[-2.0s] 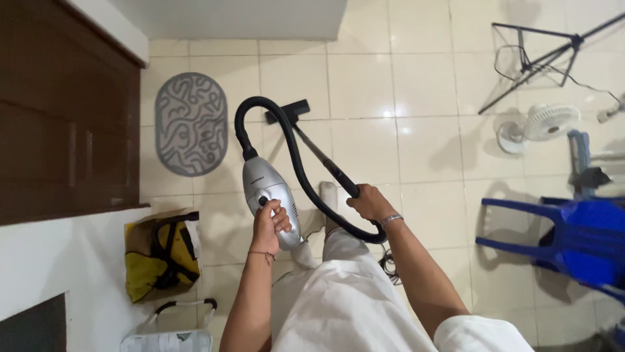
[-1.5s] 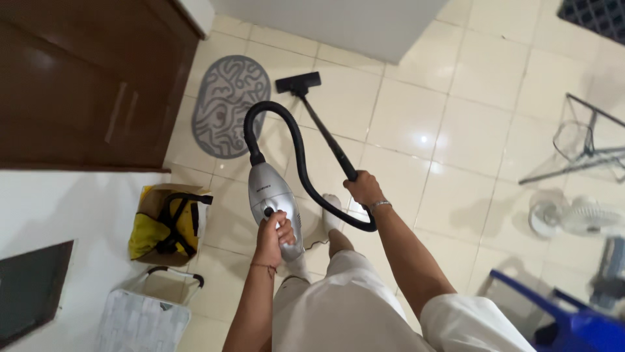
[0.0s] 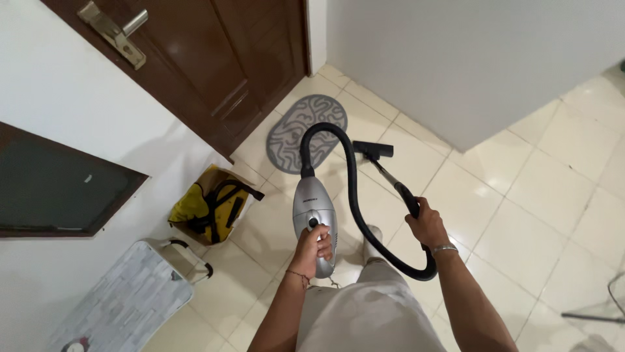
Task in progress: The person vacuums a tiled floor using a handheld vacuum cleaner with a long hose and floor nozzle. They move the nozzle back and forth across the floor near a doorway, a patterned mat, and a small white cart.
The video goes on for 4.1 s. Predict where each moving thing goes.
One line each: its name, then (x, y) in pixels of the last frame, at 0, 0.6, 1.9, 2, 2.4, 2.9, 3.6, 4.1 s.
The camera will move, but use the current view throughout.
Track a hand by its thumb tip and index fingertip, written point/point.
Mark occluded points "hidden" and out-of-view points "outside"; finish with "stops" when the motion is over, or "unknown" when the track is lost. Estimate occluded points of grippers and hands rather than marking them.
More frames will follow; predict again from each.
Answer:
silver handheld vacuum cleaner with black hose and floor nozzle: (313, 208) (333, 188) (295, 351) outside (389, 344) (438, 306) (385, 222) (424, 211)
left hand: (327, 228)/(320, 240) (358, 200)/(355, 213) outside outside outside (472, 330)/(475, 348) (407, 231)/(421, 231) (447, 226)/(448, 218)
right hand: (408, 217)/(416, 200) (404, 149)/(408, 148) (373, 294)/(376, 282) (378, 293)/(380, 280) (479, 332)/(483, 325) (530, 328)/(533, 325) (467, 238)/(467, 242) (538, 290)/(535, 294)

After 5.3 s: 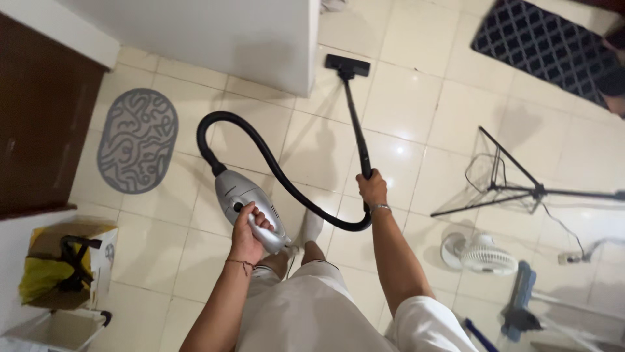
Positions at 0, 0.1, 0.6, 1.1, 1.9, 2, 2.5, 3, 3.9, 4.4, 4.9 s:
silver handheld vacuum cleaner with black hose and floor nozzle: (242, 199) (248, 196) (221, 222) (93, 271) (43, 269) (48, 266) (87, 233) (148, 229) (163, 208) (196, 215) (221, 198)
left hand: (253, 203)/(254, 214) (257, 204)/(256, 216) (226, 241)/(222, 254) (106, 304)/(104, 317) (47, 289)/(46, 308) (49, 290)/(49, 306) (81, 274)/(72, 285) (136, 264)/(122, 272) (163, 236)/(153, 247) (199, 242)/(189, 250) (231, 218)/(224, 229)
right hand: (359, 174)/(366, 175) (356, 189)/(365, 188) (331, 250)/(342, 249) (242, 252)/(252, 245) (168, 189)/(178, 192) (174, 190)/(184, 193) (214, 242)/(224, 248) (251, 292)/(257, 298) (305, 204)/(316, 202) (324, 257)/(336, 252) (339, 179)/(347, 171)

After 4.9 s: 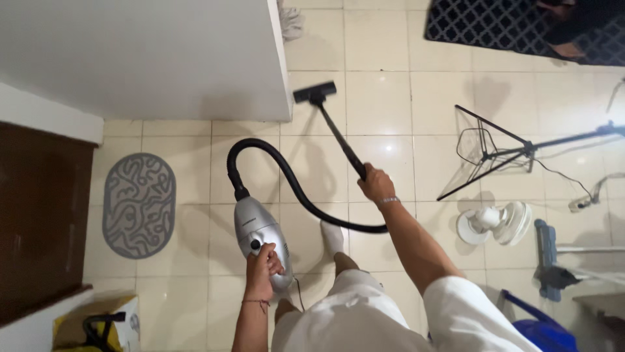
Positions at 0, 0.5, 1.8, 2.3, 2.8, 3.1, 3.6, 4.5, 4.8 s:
silver handheld vacuum cleaner with black hose and floor nozzle: (256, 229) (270, 233) (182, 346) (182, 345) outside outside outside outside outside
left hand: (273, 245)/(270, 257) (290, 244)/(288, 259) outside outside outside outside outside outside outside
right hand: (360, 180)/(365, 170) (359, 148)/(365, 140) (259, 238)/(261, 226) (235, 219)/(238, 208) (256, 305)/(256, 291) outside outside outside outside

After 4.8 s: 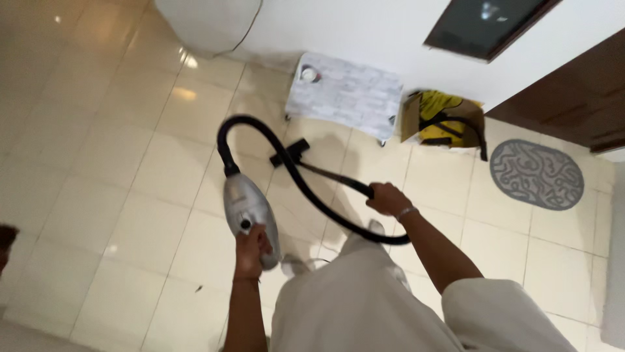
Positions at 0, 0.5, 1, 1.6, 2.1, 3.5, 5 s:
silver handheld vacuum cleaner with black hose and floor nozzle: (246, 205) (197, 194) (178, 195) (150, 157) (181, 146) (407, 184) (571, 253)
left hand: (263, 225)/(258, 241) (210, 209)/(206, 224) (191, 202)/(188, 216) (151, 170)/(143, 179) (174, 165)/(165, 171) (402, 197)/(390, 193) (587, 269)/(577, 263)
right hand: (370, 202)/(373, 197) (308, 179)/(312, 176) (282, 155)/(286, 152) (265, 160)/(272, 156) (284, 217)/(290, 220) (407, 287)/(407, 297) outside

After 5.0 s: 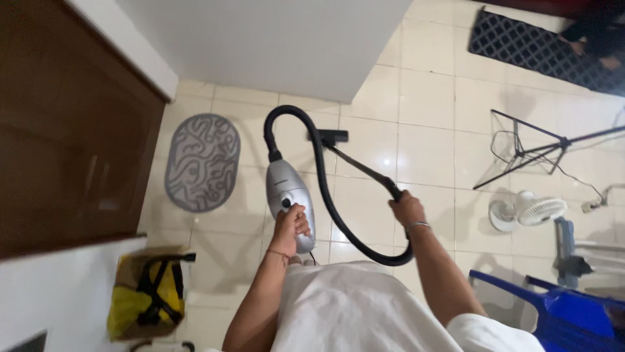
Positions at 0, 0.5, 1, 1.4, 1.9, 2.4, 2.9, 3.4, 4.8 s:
silver handheld vacuum cleaner with black hose and floor nozzle: (286, 190) (317, 166) (339, 147) (330, 149) (306, 168) (254, 214) (234, 219) (207, 216) (239, 192)
left hand: (303, 207)/(298, 217) (332, 185)/(326, 193) (364, 152)/(374, 153) (362, 150)/(364, 150) (323, 177)/(335, 175) (269, 215)/(283, 213) (254, 222)/(268, 215) (226, 221)/(241, 219) (258, 201)/(261, 206)
right hand: (389, 201)/(400, 199) (420, 199)/(425, 200) (426, 130)/(431, 128) (416, 118)/(421, 120) (414, 177)/(418, 183) (360, 189)/(366, 191) (285, 157)/(289, 158) (267, 150)/(272, 154) (322, 163)/(325, 166)

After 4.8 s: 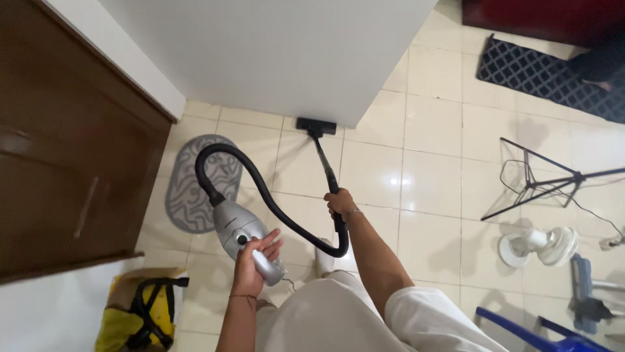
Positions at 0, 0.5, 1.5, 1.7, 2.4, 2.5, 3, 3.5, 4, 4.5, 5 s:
silver handheld vacuum cleaner with black hose and floor nozzle: (240, 229) (281, 228) (325, 217) (350, 203) (372, 181) (370, 181) (361, 191) (337, 231) (267, 299) (225, 282) (189, 236)
left hand: (258, 241)/(261, 245) (298, 241)/(295, 255) (340, 223)/(340, 236) (364, 210)/(365, 222) (386, 186)/(387, 197) (386, 185)/(388, 196) (375, 193)/(376, 203) (351, 242)/(351, 257) (285, 303)/(288, 317) (245, 287)/(249, 302) (204, 241)/(206, 256)
right hand: (326, 196)/(329, 198) (373, 209)/(377, 210) (425, 159)/(430, 160) (424, 129)/(429, 130) (435, 144)/(439, 142) (423, 124)/(429, 120) (431, 147)/(436, 143) (437, 211)/(439, 211) (340, 224)/(344, 223) (274, 185)/(279, 187) (220, 164)/(225, 168)

